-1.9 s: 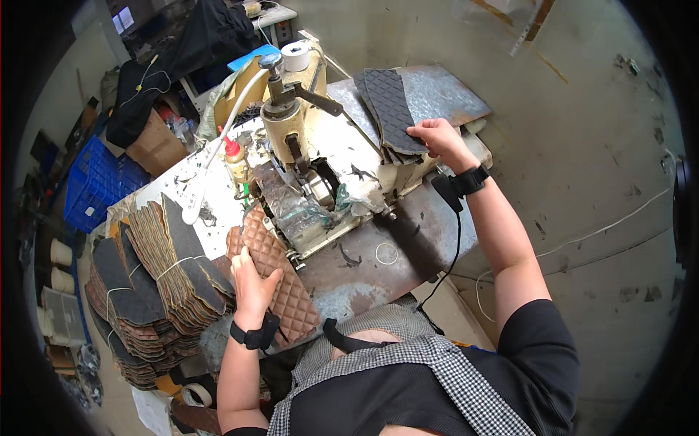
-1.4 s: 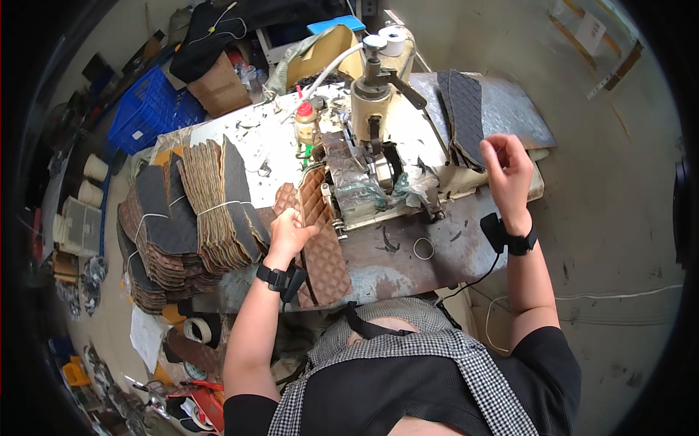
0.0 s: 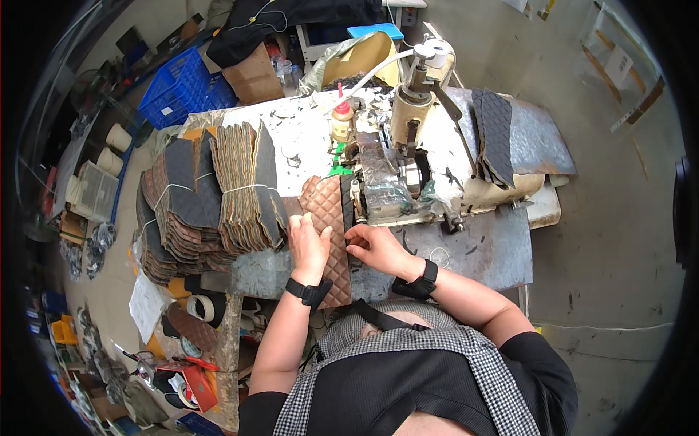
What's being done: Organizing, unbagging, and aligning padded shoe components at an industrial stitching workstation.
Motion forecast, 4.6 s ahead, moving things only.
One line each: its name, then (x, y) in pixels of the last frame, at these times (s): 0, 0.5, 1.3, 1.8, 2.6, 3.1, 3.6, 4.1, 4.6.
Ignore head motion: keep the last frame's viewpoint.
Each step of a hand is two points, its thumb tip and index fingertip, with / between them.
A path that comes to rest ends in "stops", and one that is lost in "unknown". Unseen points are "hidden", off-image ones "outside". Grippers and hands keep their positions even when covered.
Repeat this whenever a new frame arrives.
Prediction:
brown quilted shoe panel: (331, 234) (343, 232) (373, 227) (511, 115) (495, 136) stops
brown quilted shoe panel: hidden hidden hidden hidden hidden (382, 249) (376, 229) (384, 246) (405, 239)
brown quilted shoe panel with folded tip: hidden hidden (323, 189) (334, 231) (332, 223) (321, 197) (336, 195) (344, 196) (348, 242)
left hand: (327, 230)/(310, 214) (337, 224)/(326, 220) (376, 207)/(378, 197) (344, 227)/(306, 193) (340, 216)/(331, 202) (329, 196)/(352, 170) (357, 183)/(377, 181) (364, 185)/(372, 185) (375, 236)/(382, 221)
right hand: (352, 249)/(349, 237) (399, 224)/(398, 208) (418, 203)/(415, 192) (511, 154)/(513, 161) (366, 279)/(364, 221) (406, 268)/(381, 247) (412, 232)/(407, 213) (412, 270)/(391, 261) (419, 233)/(405, 227)

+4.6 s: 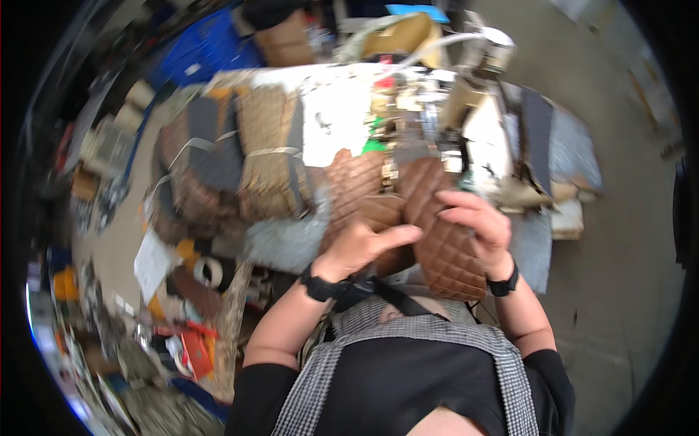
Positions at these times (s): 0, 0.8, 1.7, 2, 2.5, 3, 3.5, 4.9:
brown quilted shoe panel: (440, 229) (377, 229) (449, 244) (467, 205) (505, 252) (538, 138) stops
brown quilted shoe panel with folded tip: (382, 223) (187, 288) (203, 292) stops
left hand: (411, 221)/(418, 206) (163, 280)/(160, 277) (420, 190)/(419, 171) (414, 180)/(411, 171) (455, 206)/(462, 195) (551, 413)/(559, 417) outside outside/(396, 435)
right hand: (454, 225)/(443, 216) (394, 242)/(386, 228) (463, 255)/(452, 236) (473, 202)/(460, 197) (514, 214)/(509, 199) (556, 148)/(564, 140) (566, 171)/(568, 163) (541, 429)/(540, 429)

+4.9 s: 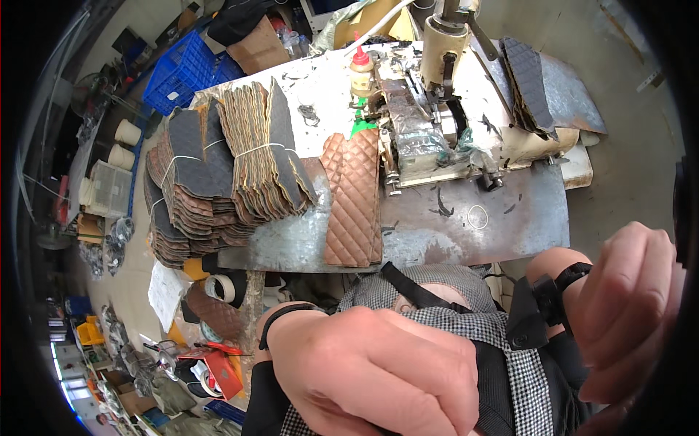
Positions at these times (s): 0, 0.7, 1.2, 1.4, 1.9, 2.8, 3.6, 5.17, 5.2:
brown quilted shoe panel: (354, 199) (354, 199) (354, 199) (354, 199) (358, 198) (413, 186) (562, 136) (538, 60) (538, 60)
brown quilted shoe panel: hidden hidden hidden hidden hidden (348, 166) (348, 166) (415, 191) (414, 190)
left hand: outside outside (431, 399)/(439, 392) outside/(463, 422) (372, 188)/(346, 159) (408, 191)/(393, 148) (375, 166)/(367, 151) (404, 178)/(391, 149) (404, 176)/(393, 149)
right hand: (610, 391)/(607, 390) outside (484, 409)/(490, 392) (476, 360)/(476, 322) (469, 254)/(468, 240) (434, 177)/(428, 157) (557, 105)/(550, 102) (445, 168)/(441, 151) (446, 167)/(442, 151)

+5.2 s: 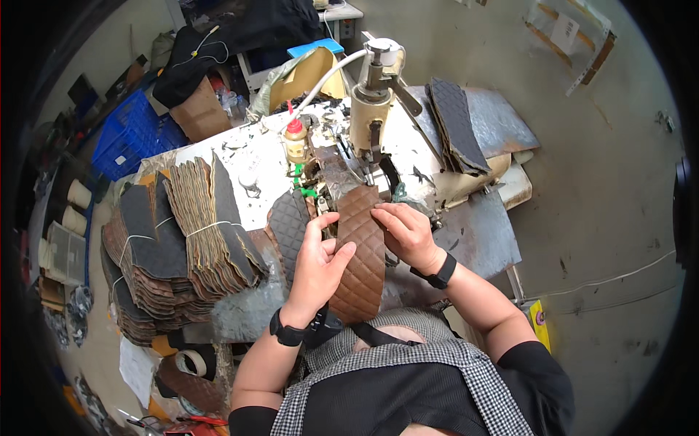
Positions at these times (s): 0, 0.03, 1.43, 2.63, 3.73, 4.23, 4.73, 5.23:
brown quilted shoe panel: (358, 253) (357, 252) (496, 98) (459, 124) (459, 124) (459, 124) (459, 124) hidden
brown quilted shoe panel: hidden hidden hidden (351, 248) (402, 245) (425, 198) (486, 132) (465, 118)
brown quilted shoe panel: (288, 227) (288, 227) (302, 261) hidden (340, 256) (342, 263) (337, 256) (370, 243)
left hand: (346, 243)/(330, 216) (345, 240)/(332, 215) (306, 235)/(276, 217) (304, 213)/(311, 180) (322, 205)/(312, 183) (353, 225)/(355, 205) (323, 206)/(328, 197) (333, 193)/(326, 168)
right hand: (383, 224)/(377, 210) (384, 223)/(379, 210) (488, 130)/(489, 141) (391, 268)/(363, 248) (402, 244)/(392, 230) (428, 191)/(417, 196) (489, 137)/(489, 137) (408, 212)/(403, 191)

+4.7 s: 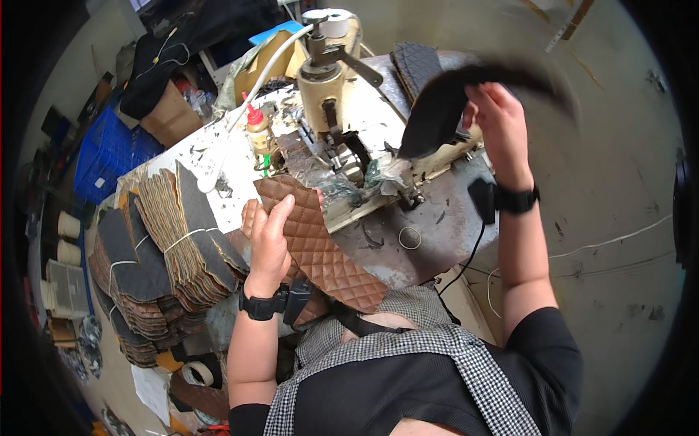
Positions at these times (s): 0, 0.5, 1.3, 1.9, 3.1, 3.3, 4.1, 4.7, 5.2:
brown quilted shoe panel: (459, 96) (432, 83) (432, 83) (432, 83) hidden hidden hidden hidden hidden
brown quilted shoe panel: (315, 249) (344, 233) (411, 177) (444, 71) (434, 83) (434, 83) (434, 83) (434, 83) hidden
brown quilted shoe panel: (262, 228) (262, 228) (262, 228) (290, 260) (335, 253) (338, 253) (332, 234) (393, 200) (430, 82)
brown quilted shoe panel: hidden hidden hidden hidden (272, 233) (272, 233) (272, 233) (272, 233) (295, 262)
left hand: (291, 200)/(295, 188) (295, 186)/(284, 160) (340, 202)/(339, 188) (285, 238)/(260, 215) (326, 241)/(314, 226) (330, 241)/(317, 227) (319, 221)/(315, 210) (307, 211)/(301, 202) (286, 244)/(265, 238)
right hand: (465, 101)/(464, 101) (382, 194)/(370, 173) (413, 169)/(401, 164) (456, 73)/(465, 79) (361, 226)/(342, 214) (353, 220)/(340, 207) (372, 202)/(362, 188) (432, 158)/(423, 143) (449, 103)/(457, 110)

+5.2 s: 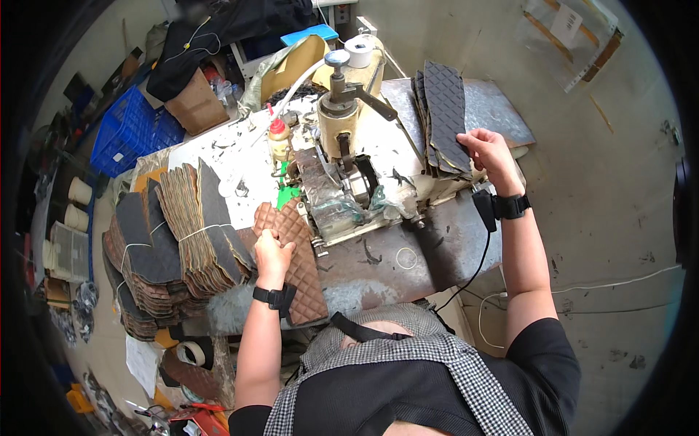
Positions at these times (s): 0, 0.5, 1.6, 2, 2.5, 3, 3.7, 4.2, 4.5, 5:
brown quilted shoe panel: (298, 265) (302, 264) (329, 241) (443, 193) (445, 116) stops
pair of brown quilted shoe panels: hidden hidden (313, 307) (313, 307) (309, 269) (294, 262) (341, 262) (328, 255) (319, 251) (267, 286)
left hand: (292, 246)/(273, 238) (287, 240)/(275, 239) (326, 228)/(318, 213) (298, 230)/(289, 221) (300, 250)/(280, 242) (284, 235)/(302, 230) (310, 228)/(311, 203) (313, 224)/(315, 206) (340, 252)/(316, 221) (284, 310)/(273, 306)
right hand: (460, 136)/(467, 144) (471, 151)/(475, 148) (367, 217)/(361, 206) (456, 145)/(451, 143) (457, 135)/(462, 143) (446, 164)/(449, 160) (357, 260)/(340, 251) (350, 264)/(361, 249) (345, 272)/(345, 259) (298, 312)/(274, 288)

